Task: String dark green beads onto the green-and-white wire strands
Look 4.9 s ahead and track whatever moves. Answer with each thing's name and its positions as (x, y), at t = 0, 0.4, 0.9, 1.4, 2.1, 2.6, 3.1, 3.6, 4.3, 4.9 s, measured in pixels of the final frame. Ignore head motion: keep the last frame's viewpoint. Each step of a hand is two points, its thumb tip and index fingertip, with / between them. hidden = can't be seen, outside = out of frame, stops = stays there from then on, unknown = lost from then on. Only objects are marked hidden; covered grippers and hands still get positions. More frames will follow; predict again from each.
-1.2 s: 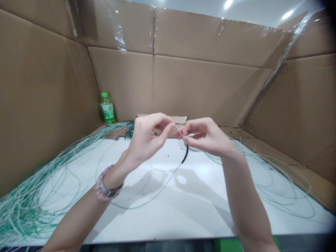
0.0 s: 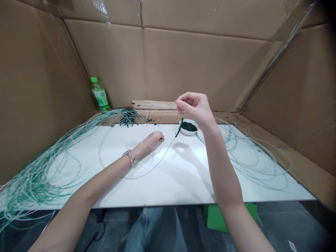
green-and-white wire strand with dark green beads: (178, 132) (172, 156) (170, 170) (169, 173) (169, 174) (168, 174) (167, 168) (168, 171) stops
left hand: (161, 141)/(163, 144) (157, 135)/(157, 135) (159, 143)/(160, 142) (161, 146)/(160, 144) (161, 146)/(161, 146) (161, 146)/(161, 146) (162, 147)/(159, 145) (161, 147)/(158, 146) (159, 149)/(160, 149) (160, 148)/(161, 150)
right hand: (176, 102)/(178, 105) (168, 131)/(169, 134) (161, 145)/(164, 148) (160, 148)/(163, 151) (161, 148)/(163, 152) (161, 148)/(162, 152) (161, 146)/(161, 149) (161, 147)/(162, 151) stops

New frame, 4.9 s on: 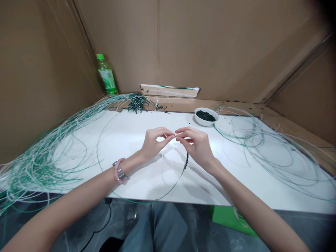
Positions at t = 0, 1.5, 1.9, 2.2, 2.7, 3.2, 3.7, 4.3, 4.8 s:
green-and-white wire strand with dark green beads: (186, 165) (185, 162) (183, 162) (184, 165) (185, 158) (208, 135) (207, 139) (193, 163) (192, 165)
dark green bead: (190, 122) (190, 122) (190, 122) (190, 122) (190, 122) (190, 122) (185, 125) (178, 129) (179, 134)
left hand: (175, 137)/(176, 139) (173, 137)/(173, 138) (174, 137)/(173, 140) (173, 136)/(172, 139) (177, 132)/(176, 135) (186, 126)/(188, 122) (194, 121)/(191, 122) (178, 130)/(178, 131) (179, 133)/(178, 133)
right hand: (179, 137)/(176, 142) (178, 138)/(178, 140) (176, 136)/(175, 138) (175, 138)/(176, 139) (179, 135)/(178, 136) (214, 108)/(210, 110) (207, 110)/(205, 115) (183, 133)/(185, 137) (180, 136)/(184, 140)

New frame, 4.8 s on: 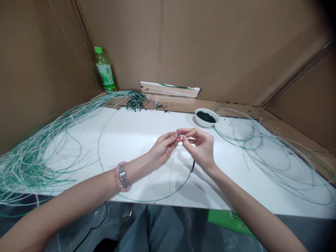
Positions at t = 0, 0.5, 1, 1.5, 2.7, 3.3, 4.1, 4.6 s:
green-and-white wire strand with dark green beads: (193, 168) (192, 168) (192, 168) (191, 167) (189, 167) (189, 167) (186, 168) (180, 158)
left hand: (179, 134)/(179, 133) (179, 134)/(179, 134) (179, 134)/(179, 133) (181, 135)/(180, 135) (180, 136)/(179, 135) (181, 136)/(179, 136) (179, 137)/(177, 138) (172, 127)/(170, 130)
right hand: (180, 137)/(184, 141) (181, 137)/(184, 140) (181, 137)/(184, 140) (181, 137)/(183, 140) (182, 138)/(184, 139) (183, 139)/(184, 140) (177, 136)/(176, 138) (180, 140)/(178, 139)

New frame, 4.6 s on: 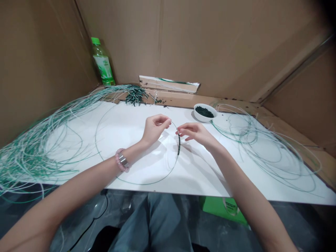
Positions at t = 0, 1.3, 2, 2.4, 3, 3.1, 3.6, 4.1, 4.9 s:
green-and-white wire strand with dark green beads: (178, 150) (175, 127) (171, 129) (179, 130) (176, 129) (176, 128) (173, 129) (175, 130) (173, 138)
left hand: (172, 121)/(170, 124) (166, 131)/(162, 136) (165, 131)/(159, 136) (170, 135)/(164, 141) (167, 132)/(159, 137) (165, 132)/(158, 137) (168, 133)/(163, 141) (170, 137)/(170, 143) (178, 126)/(175, 133)
right hand: (179, 133)/(177, 133) (187, 119)/(182, 119) (180, 123)/(178, 123) (170, 132)/(171, 131) (177, 125)/(176, 127) (179, 123)/(177, 125) (182, 123)/(177, 124) (189, 118)/(185, 118) (182, 125)/(176, 127)

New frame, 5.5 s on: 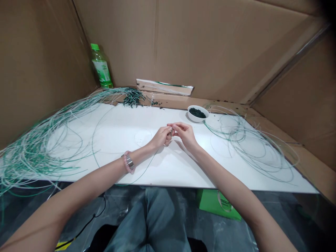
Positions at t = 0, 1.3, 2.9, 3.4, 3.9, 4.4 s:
green-and-white wire strand with dark green beads: (168, 136) (174, 118) hidden (165, 62) (123, 111) (125, 121)
left hand: (172, 127)/(171, 134) (172, 105)/(180, 123) unknown
right hand: (173, 125)/(169, 126) (187, 102)/(185, 104) unknown

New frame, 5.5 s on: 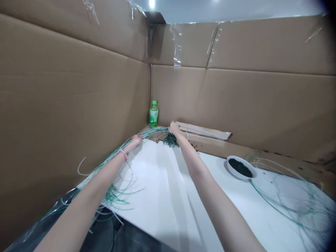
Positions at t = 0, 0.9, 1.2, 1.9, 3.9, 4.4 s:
bare green-and-white wire strand: hidden hidden hidden (292, 202) hidden outside
left hand: (149, 136)/(147, 135) (256, 183)/(253, 182) unknown
right hand: (167, 125)/(169, 122) outside/(335, 215) outside (284, 192)/(279, 190) unknown

